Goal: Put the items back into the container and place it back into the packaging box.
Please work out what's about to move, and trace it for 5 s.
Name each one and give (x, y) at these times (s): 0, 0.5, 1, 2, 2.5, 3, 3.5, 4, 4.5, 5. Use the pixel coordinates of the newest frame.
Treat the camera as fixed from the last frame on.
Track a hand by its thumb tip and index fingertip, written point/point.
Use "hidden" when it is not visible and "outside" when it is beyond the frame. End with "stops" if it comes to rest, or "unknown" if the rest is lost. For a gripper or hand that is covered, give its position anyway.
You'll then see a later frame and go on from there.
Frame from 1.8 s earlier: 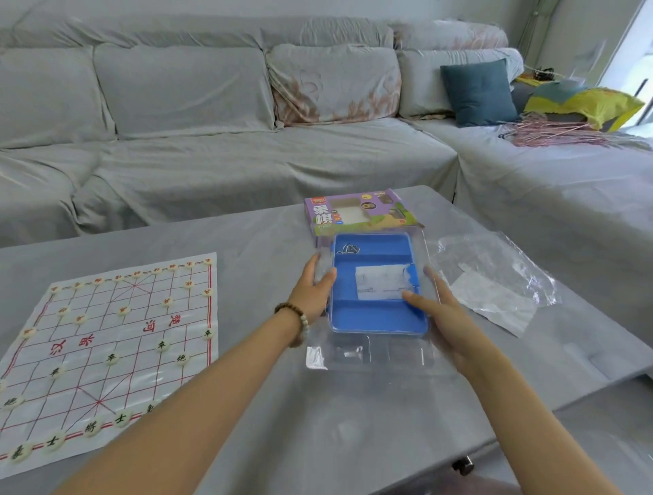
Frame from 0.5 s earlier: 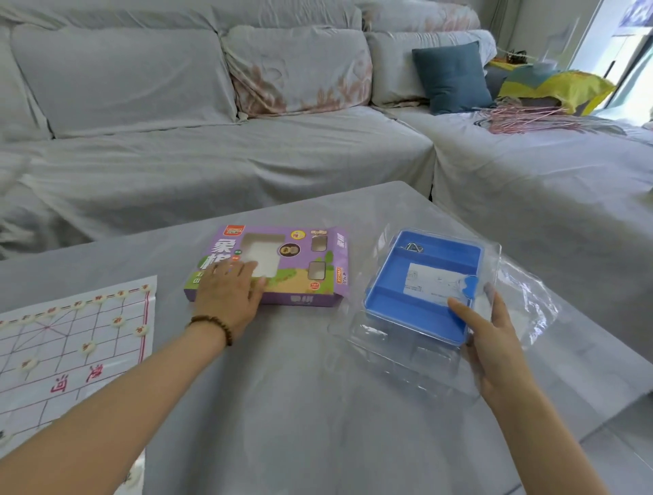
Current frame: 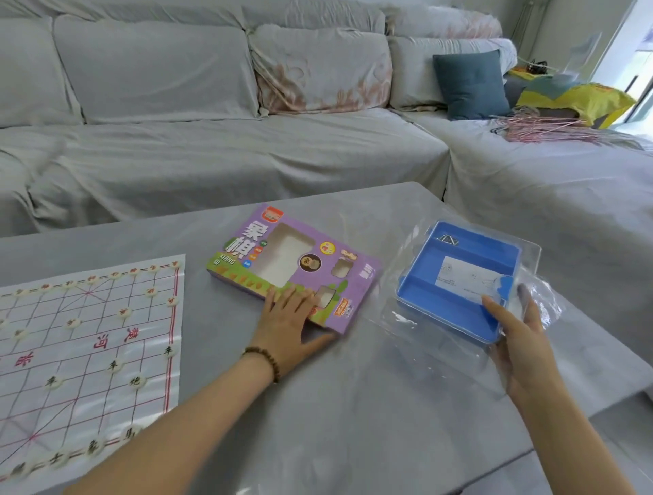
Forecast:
blue case in clear plastic tray: (458, 289) (460, 318) (425, 369) (374, 430) (387, 415) (364, 392) (336, 358) (320, 343) (308, 266) (282, 242)
purple chess packaging box: (294, 267) (281, 293) (268, 291) (277, 294) (292, 298) (283, 294) (316, 313) (311, 325) (306, 281) (282, 302)
left hand: (339, 334)/(320, 299) (332, 356)/(335, 321) (274, 303)/(292, 291) (285, 330)/(285, 300) (287, 330)/(290, 306) (285, 311)/(290, 295) (291, 296)/(299, 280) (281, 302)/(288, 289) (241, 209)/(257, 204) (187, 207)/(224, 217)
right hand: (481, 297)/(512, 280) (493, 328)/(518, 301) (457, 373)/(458, 320) (404, 409)/(384, 357) (416, 396)/(400, 354) (391, 379)/(389, 341) (394, 352)/(380, 306) (367, 359)/(387, 304) (364, 241)/(372, 234) (351, 194)/(363, 192)

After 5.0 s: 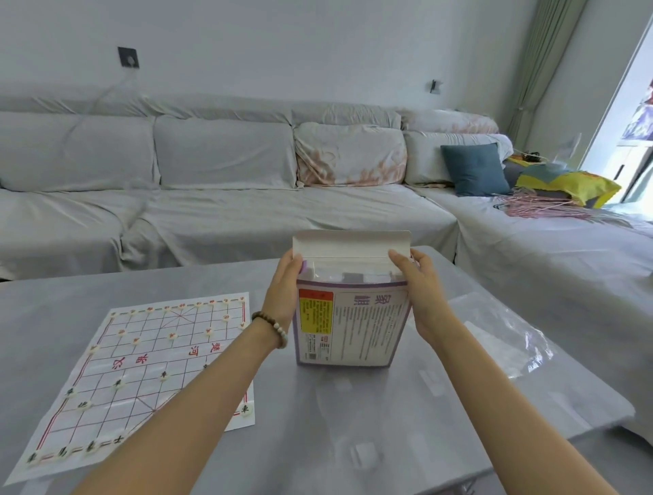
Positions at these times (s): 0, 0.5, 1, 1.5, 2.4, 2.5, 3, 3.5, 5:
blue case in clear plastic tray: (349, 277) hidden hidden hidden hidden hidden hidden (360, 253) (385, 263)
purple chess packaging box: (350, 311) (345, 338) (345, 337) (345, 337) (345, 340) (346, 339) (365, 311) (375, 270) (384, 268)
clear plastic wrapper with white paper: (498, 339) (498, 339) (498, 339) (498, 339) (498, 339) (498, 339) (498, 339) (498, 339) (422, 344)
left hand: (298, 253)/(316, 260) (297, 252)/(302, 239) (279, 240)/(299, 243) (300, 257)/(304, 243) (301, 256)/(306, 272) (304, 255)/(312, 278) (331, 289)/(343, 290) (321, 274)/(325, 279) (393, 351)/(375, 329)
right hand: (392, 250)/(397, 250) (398, 270)/(390, 248) (408, 255)/(388, 244) (398, 256)/(386, 256) (383, 261)/(378, 269) (384, 260)/(373, 272) (357, 295)/(362, 295) (425, 245)/(415, 251) (407, 359)/(399, 361)

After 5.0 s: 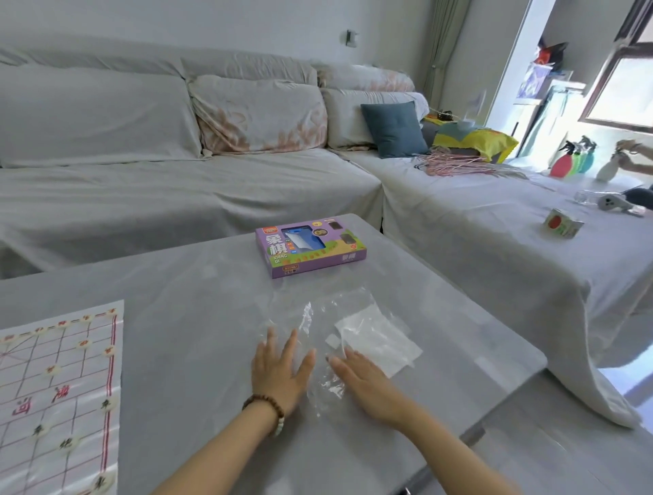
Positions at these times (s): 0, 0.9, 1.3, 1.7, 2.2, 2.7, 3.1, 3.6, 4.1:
clear plastic wrapper with white paper: (342, 339) (273, 348) (71, 413) hidden hidden hidden hidden hidden hidden
left hand: (312, 349)/(291, 323) (254, 299)/(257, 318) (89, 342)/(82, 319) unknown
right hand: (327, 359)/(321, 358) (277, 345)/(269, 366) (138, 343)/(68, 341) unknown

